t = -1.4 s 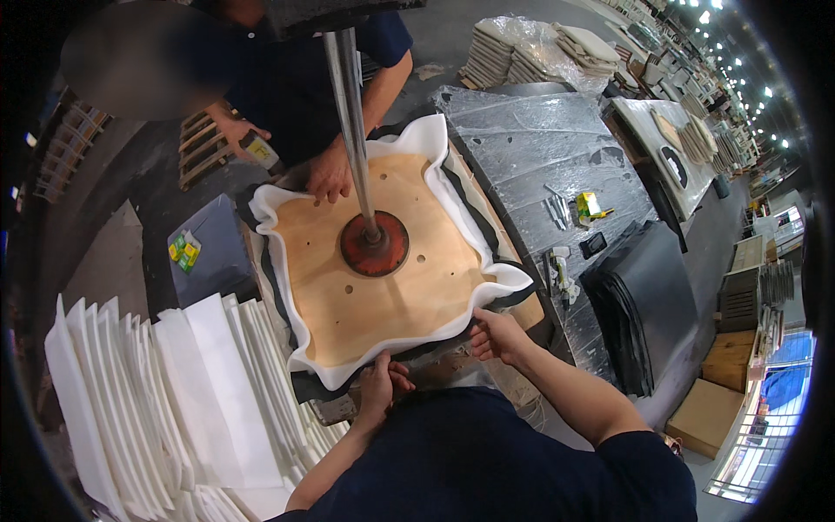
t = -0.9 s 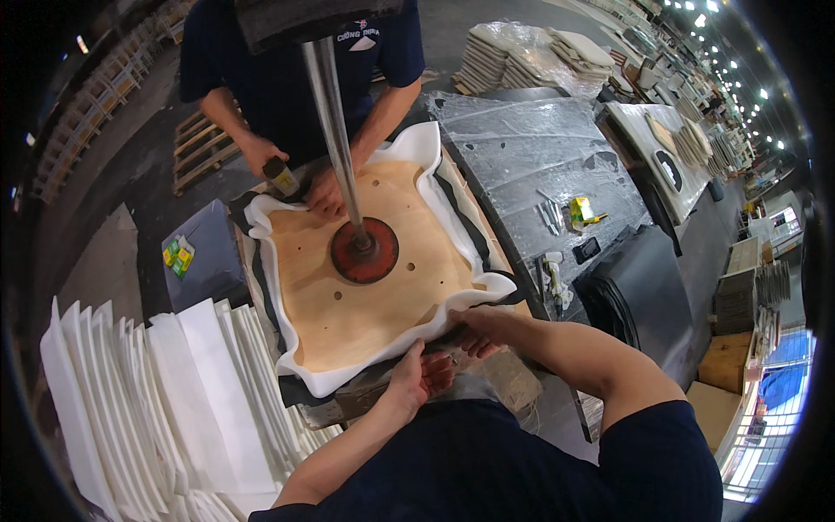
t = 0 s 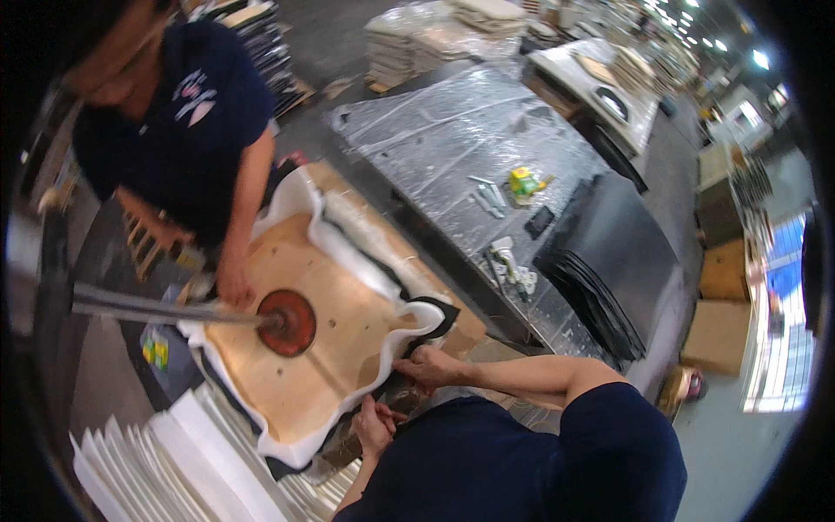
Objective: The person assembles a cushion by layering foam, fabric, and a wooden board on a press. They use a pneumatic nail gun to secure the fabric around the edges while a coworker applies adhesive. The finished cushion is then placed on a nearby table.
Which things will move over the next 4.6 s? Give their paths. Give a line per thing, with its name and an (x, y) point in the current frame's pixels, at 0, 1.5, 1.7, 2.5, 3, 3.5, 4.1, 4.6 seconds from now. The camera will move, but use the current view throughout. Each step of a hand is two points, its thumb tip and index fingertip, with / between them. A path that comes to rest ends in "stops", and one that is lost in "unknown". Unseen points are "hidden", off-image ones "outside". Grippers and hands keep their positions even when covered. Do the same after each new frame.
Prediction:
pneumatic nail gun: (504, 262) (515, 269) (521, 309) (428, 347) (410, 340) (410, 343) stops
left hand: (360, 393)/(387, 413) (403, 380)/(394, 366) (400, 377)/(391, 366) (388, 348)/(380, 347) (392, 351)/(383, 352) (385, 348)/(382, 349) (383, 397)/(377, 391) (357, 418)/(346, 414)
right hand: (392, 363)/(415, 385) (509, 275)/(515, 262) (509, 307)/(513, 297) (421, 359)/(420, 347) (404, 349)/(407, 335) (409, 355)/(416, 345) (411, 360)/(409, 345) (406, 360)/(404, 342)

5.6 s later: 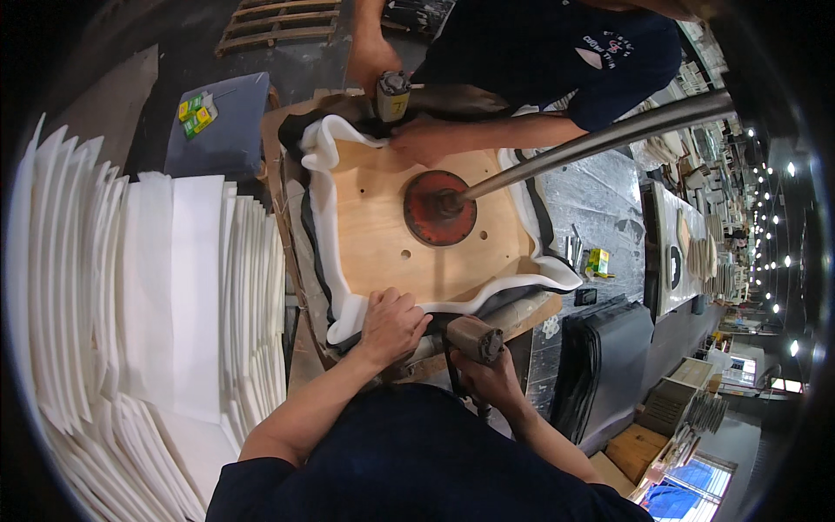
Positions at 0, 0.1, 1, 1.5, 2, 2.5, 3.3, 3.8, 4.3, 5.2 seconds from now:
pneumatic nail gun: (471, 346) (468, 343) (522, 337) (519, 318) (514, 311) (509, 317) (504, 315) (498, 320) (494, 324) (490, 331)
left hand: (430, 321)/(415, 325) (431, 320)/(417, 324) (478, 319)/(476, 297) (486, 304)/(485, 284) (481, 312)/(477, 299) (478, 311)/(473, 300) (466, 318)/(459, 304) (463, 317)/(457, 306) (460, 315)/(450, 308) (445, 316)/(443, 306)
right hand: (455, 356)/(462, 324) (451, 353)/(459, 323) (506, 342)/(514, 317) (504, 325)/(506, 310) (502, 321)/(507, 307) (497, 328)/(503, 304) (492, 328)/(496, 304) (483, 329)/(488, 309) (478, 333)/(486, 308) (471, 340)/(479, 314)

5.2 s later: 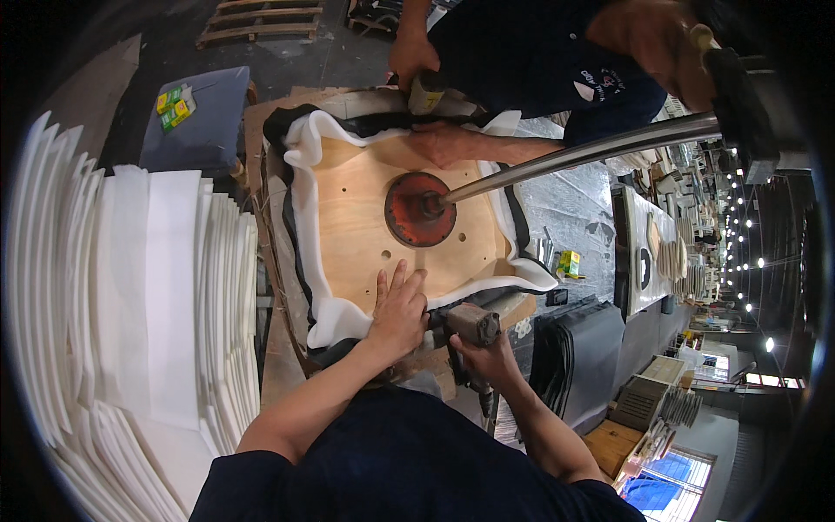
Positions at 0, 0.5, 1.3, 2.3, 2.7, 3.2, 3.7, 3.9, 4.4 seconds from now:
pneumatic nail gun: (468, 330) (461, 330) (458, 336) (441, 328) (432, 328) (431, 320) (448, 335) (449, 329) (475, 349)
cushion of wooden board, white foam and black fabric: (410, 227) (411, 226) (412, 225) (428, 223) (413, 212) (417, 213) (411, 227) (408, 223) (415, 224)
left hand: (423, 316)/(421, 306) (420, 318)/(418, 278) (412, 322)/(411, 273) (397, 331)/(400, 310) (327, 297)/(324, 275) (341, 298)/(336, 273) (342, 311)/(342, 286) (345, 312)/(343, 287) (372, 326)/(371, 290)
right hand: (450, 339)/(457, 314) (443, 337)/(450, 315) (437, 346)/(446, 320) (427, 331)/(454, 304) (416, 334)/(439, 302) (418, 326)/(443, 298) (427, 340)/(451, 311) (430, 335)/(453, 307) (467, 327)/(464, 310)

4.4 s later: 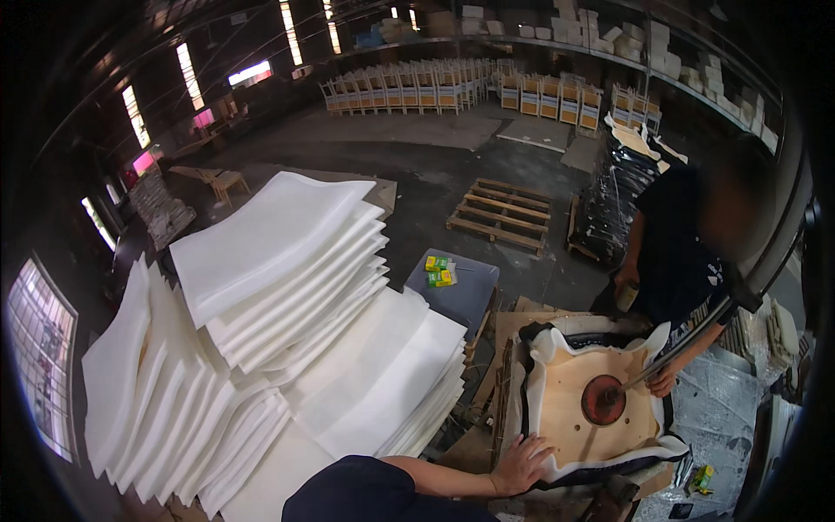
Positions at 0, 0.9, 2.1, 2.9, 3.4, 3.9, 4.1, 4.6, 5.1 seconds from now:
pneumatic nail gun: (604, 509) outside (607, 517) (625, 494) (627, 491) stops
left hand: (544, 468)/(556, 443) (529, 475)/(539, 466) (595, 488)/(595, 482) (598, 488)/(595, 485) (603, 487)/(605, 479) (606, 482)/(606, 478) (603, 486)/(605, 480) (582, 489)/(581, 478) (567, 489)/(567, 477)
right hand: (606, 489)/(609, 478) outside (596, 516)/(611, 502) (614, 494)/(613, 492) (618, 490)/(617, 493) (623, 486)/(621, 492) (620, 487)/(619, 491) (614, 485)/(616, 486) (613, 484)/(618, 487)

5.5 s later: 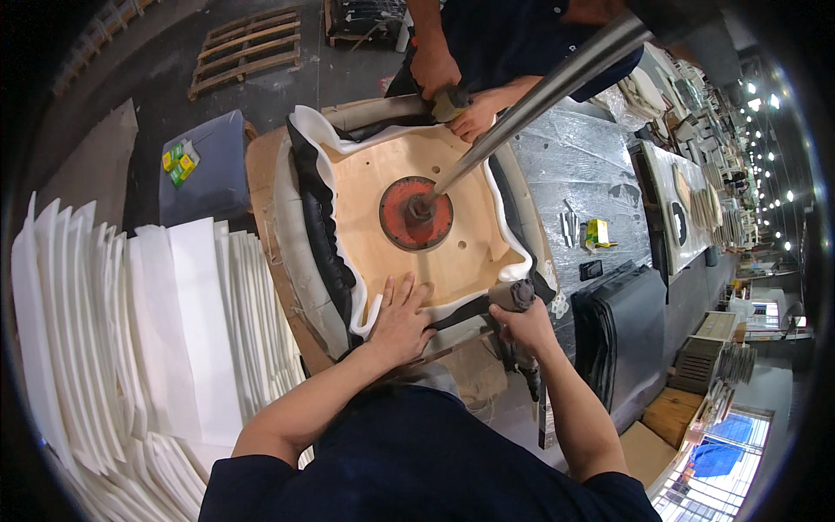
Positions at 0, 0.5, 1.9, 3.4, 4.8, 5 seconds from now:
pneumatic nail gun: (511, 303) (506, 317) (516, 340) (504, 309) (489, 313) (486, 311)
left hand: (431, 334)/(424, 321) (437, 320)/(431, 318) (453, 318)/(449, 297) (470, 309)/(466, 296) (454, 304)/(452, 291) (451, 314)/(448, 278)
right hand: (490, 309)/(501, 307) (488, 322)/(495, 315) (503, 340)/(506, 336) (489, 313)/(497, 306) (472, 323)/(478, 316) (471, 318)/(479, 307)

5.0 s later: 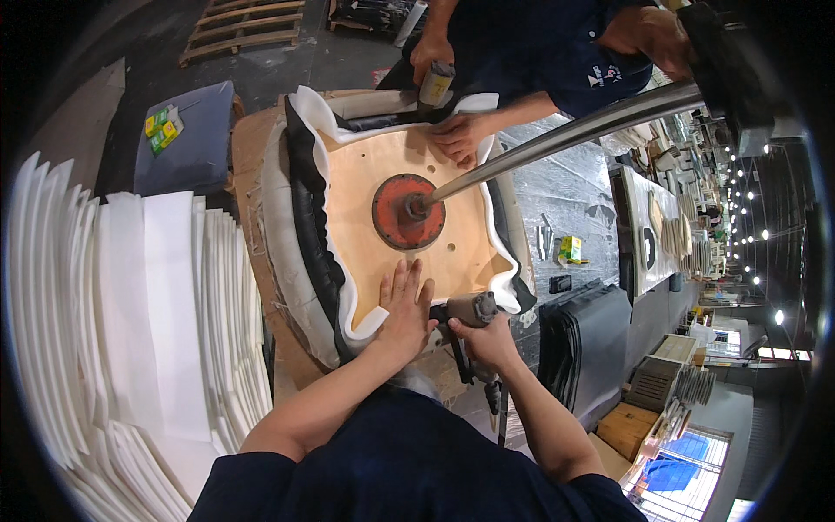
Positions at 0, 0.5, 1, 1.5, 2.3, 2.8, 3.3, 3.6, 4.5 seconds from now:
pneumatic nail gun: (468, 317) (464, 318) (464, 322) (498, 373) (529, 287) (527, 296) (567, 285) stops
cushion of wooden board, white foam and black fabric: (407, 227) (407, 225) (403, 223) (401, 223) (379, 236) (377, 235) (392, 222) stops
left hand: (429, 317)/(429, 281) (430, 312)/(430, 267) (419, 302)/(427, 269) (424, 356)/(441, 323) (410, 359)/(418, 324) (415, 367)/(424, 329) (436, 350)/(432, 319) (435, 346)/(433, 318) (443, 342)/(439, 315)
right hand: (451, 322)/(459, 311) (445, 322)/(454, 312) (448, 328)/(457, 316) (486, 369)/(495, 359) (520, 286)/(522, 286) (532, 283)/(531, 284) (487, 224)/(493, 208) stops

